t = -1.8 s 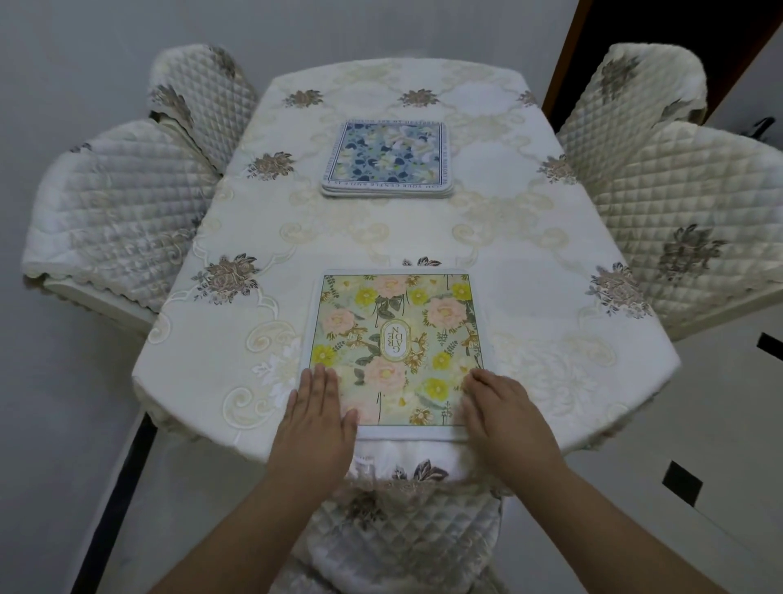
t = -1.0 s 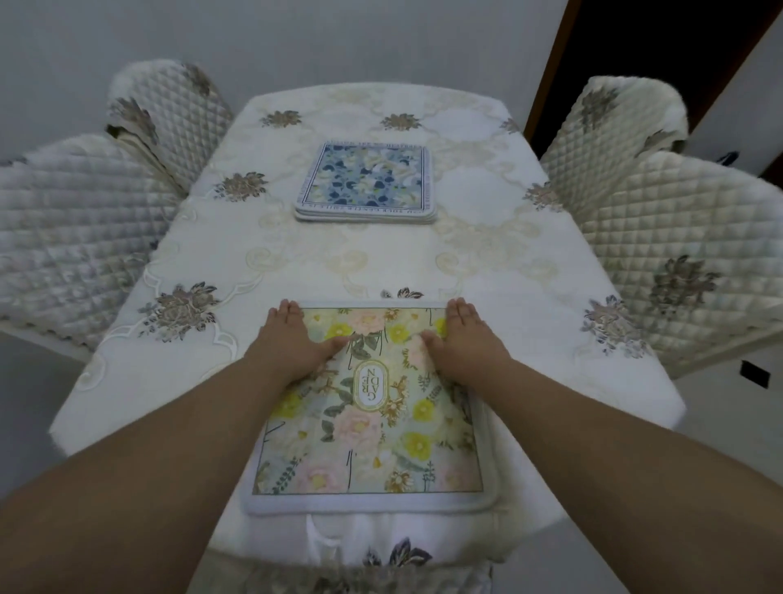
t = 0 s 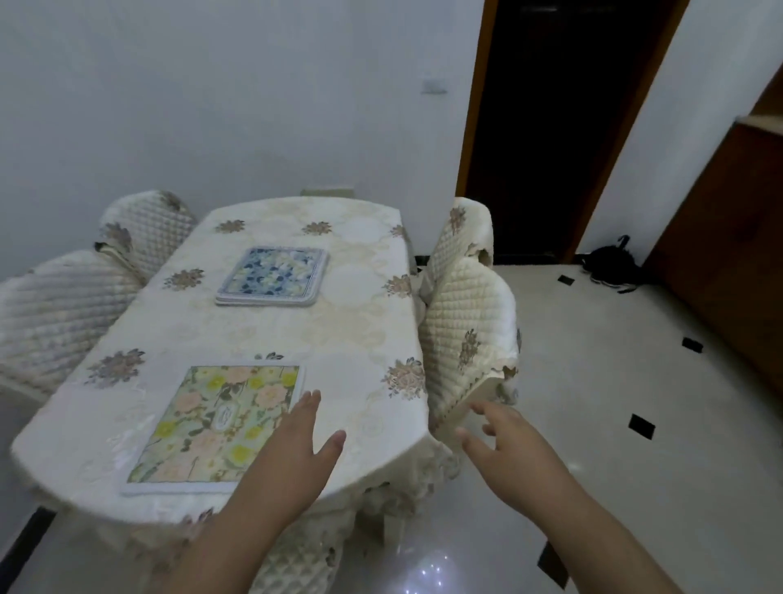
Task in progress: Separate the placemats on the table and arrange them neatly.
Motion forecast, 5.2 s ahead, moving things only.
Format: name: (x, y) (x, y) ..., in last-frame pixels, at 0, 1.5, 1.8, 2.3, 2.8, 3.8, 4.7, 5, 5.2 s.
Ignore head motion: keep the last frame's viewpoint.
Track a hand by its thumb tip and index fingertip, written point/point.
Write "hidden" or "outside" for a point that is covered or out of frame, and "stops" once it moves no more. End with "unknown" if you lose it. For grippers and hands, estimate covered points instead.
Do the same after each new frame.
blue floral placemat with lettered border: (274, 273) (274, 273) (279, 274) (278, 269) (312, 281) (354, 276) outside outside hidden
left hand: (341, 425)/(315, 382) (293, 288)/(298, 292) (296, 283)/(301, 283) (298, 275)/(296, 279) (293, 295)/(286, 293) (326, 266)/(312, 244) outside unknown
right hand: (458, 426)/(465, 396) (319, 280)/(320, 277) (312, 279)/(314, 278) (314, 268)/(309, 268) (345, 270)/(334, 253) (414, 234)/(403, 205) (371, 568)/(282, 541) unknown

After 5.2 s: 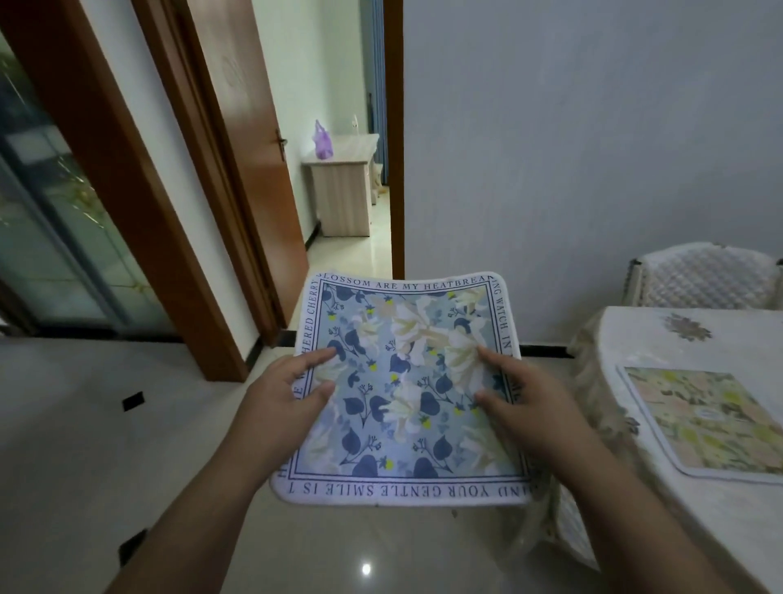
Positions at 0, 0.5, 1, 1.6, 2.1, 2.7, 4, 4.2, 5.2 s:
blue floral placemat with lettered border: (403, 383) (403, 297) (416, 232) (485, 213) (566, 206) (668, 225) (747, 285) (749, 295) (744, 332)
left hand: (331, 380)/(337, 349) (356, 282)/(361, 264) (382, 218)/(389, 206) (466, 193)/(477, 186) (552, 187)/(564, 180) (677, 209)/(694, 208) (781, 277)/outside (782, 287)/outside outside
right hand: (476, 391)/(479, 344) (448, 306)/(458, 280) (447, 238)/(458, 221) (500, 225)/(521, 215) (580, 219)/(604, 213) (657, 234)/(686, 238) (721, 285)/(736, 299) (721, 295)/(734, 310) (714, 318)/(728, 328)

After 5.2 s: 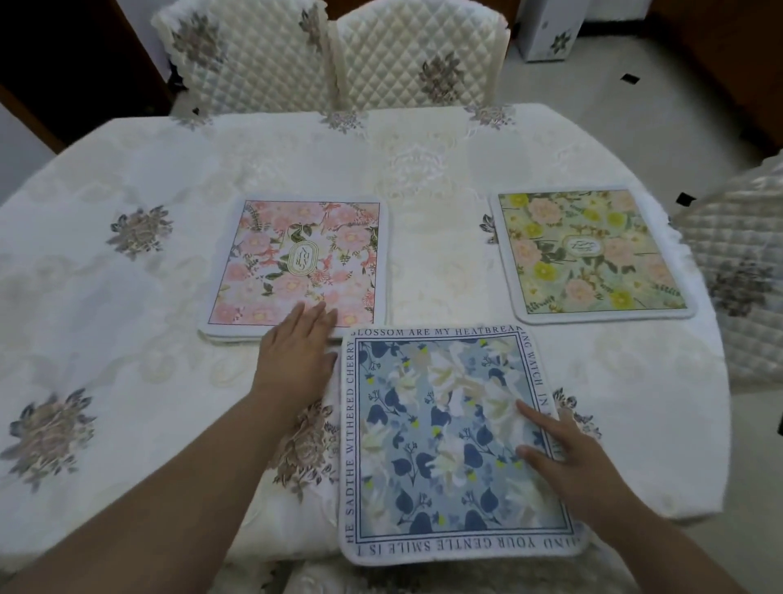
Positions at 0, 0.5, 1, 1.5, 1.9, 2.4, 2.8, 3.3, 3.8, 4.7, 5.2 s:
blue floral placemat with lettered border: (449, 435) (449, 433) (448, 433) (432, 388) (425, 385) stops
pink floral placemat: (301, 261) (299, 247) (279, 215) stops
left hand: (336, 349)/(330, 307) (343, 316)/(348, 287) (311, 287)/(309, 257) (349, 370)/(335, 364) (333, 359)/(335, 362) (371, 386)/(371, 347) (368, 433)/(350, 384) (404, 326)/(387, 288) (360, 335)/(330, 297) (151, 311)/(136, 288) (198, 240)/(197, 243)
right hand: (519, 450)/(515, 405) (518, 450)/(518, 405) (518, 449)/(518, 403) (499, 395)/(498, 351) (487, 394)/(493, 354) (470, 425)/(479, 382) (511, 444)/(532, 400) (437, 318)/(458, 285) (465, 334)/(500, 309) (334, 284)/(355, 265) (321, 242)/(360, 236)

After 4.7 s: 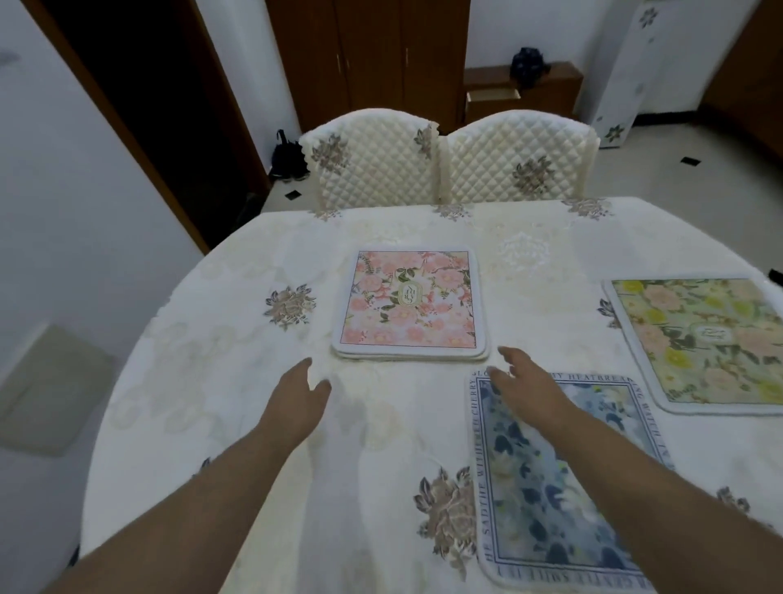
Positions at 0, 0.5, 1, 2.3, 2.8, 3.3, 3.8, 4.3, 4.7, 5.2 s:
pink floral placemat: (411, 296) (407, 295) (405, 303) (323, 444) stops
left hand: (325, 380)/(307, 359) (351, 317)/(343, 319) (342, 315)/(344, 282) (245, 483)/(252, 451) (310, 521)/(313, 474) (258, 491)/(248, 448) (315, 392)/(303, 359) (259, 406)/(255, 368) (17, 536)/(26, 458) outside
right hand: (489, 365)/(499, 347) (456, 323)/(486, 317) (460, 323)/(456, 302) (394, 487)/(391, 453) (327, 529)/(342, 482) (373, 494)/(399, 454) (357, 389)/(382, 360) (350, 394)/(375, 379) (183, 504)/(234, 432) (41, 459)/(126, 395)

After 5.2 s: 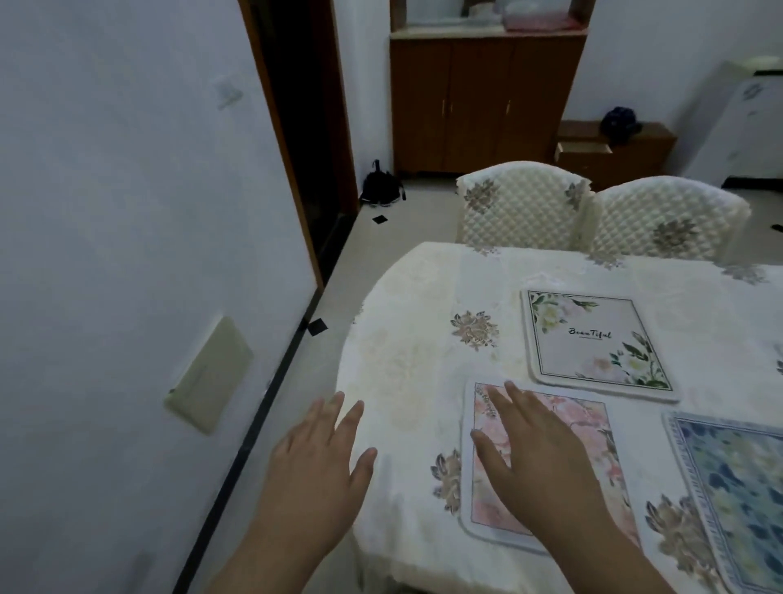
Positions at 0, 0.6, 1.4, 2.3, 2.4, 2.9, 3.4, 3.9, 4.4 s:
left hand: (372, 449)/(359, 406) (265, 306)/(283, 278) (368, 183)/(384, 174) (464, 135)/(487, 132) (477, 137)/(500, 134) (526, 143)/(551, 142) (544, 155)/(565, 161) (575, 209)/(596, 219) (616, 288)/(648, 308)
right hand: (481, 433)/(494, 393) (348, 334)/(387, 315) (414, 208)/(443, 208) (473, 172)/(495, 181) (484, 178)/(506, 189) (518, 186)/(534, 200) (513, 177)/(515, 190) (525, 234)/(519, 254) (542, 282)/(524, 301)

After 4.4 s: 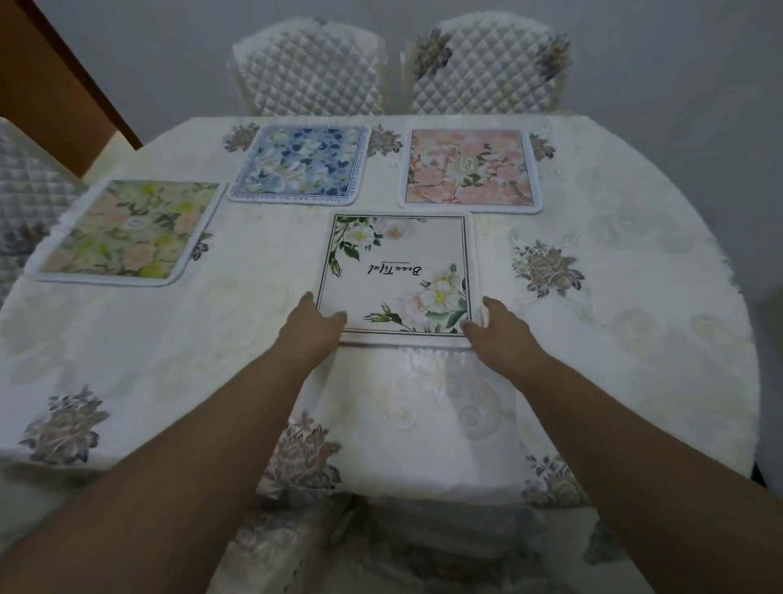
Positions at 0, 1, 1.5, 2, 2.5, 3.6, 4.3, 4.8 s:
white placemat with corner flowers and script: (396, 273) (477, 321) (506, 358) (421, 288) (320, 260) stops
left hand: (345, 311)/(308, 295) (387, 344)/(379, 306) (425, 393)/(412, 396) (329, 318)/(324, 313) (240, 279)/(230, 276) (494, 320)/(480, 283) (464, 290)/(432, 261) (275, 299)/(233, 295)
right hand: (462, 319)/(487, 299) (571, 367)/(585, 356) (600, 424)/(618, 420) (511, 337)/(513, 325) (408, 312)/(401, 290) (547, 324)/(559, 295) (561, 295)/(589, 276) (375, 295)/(393, 277)

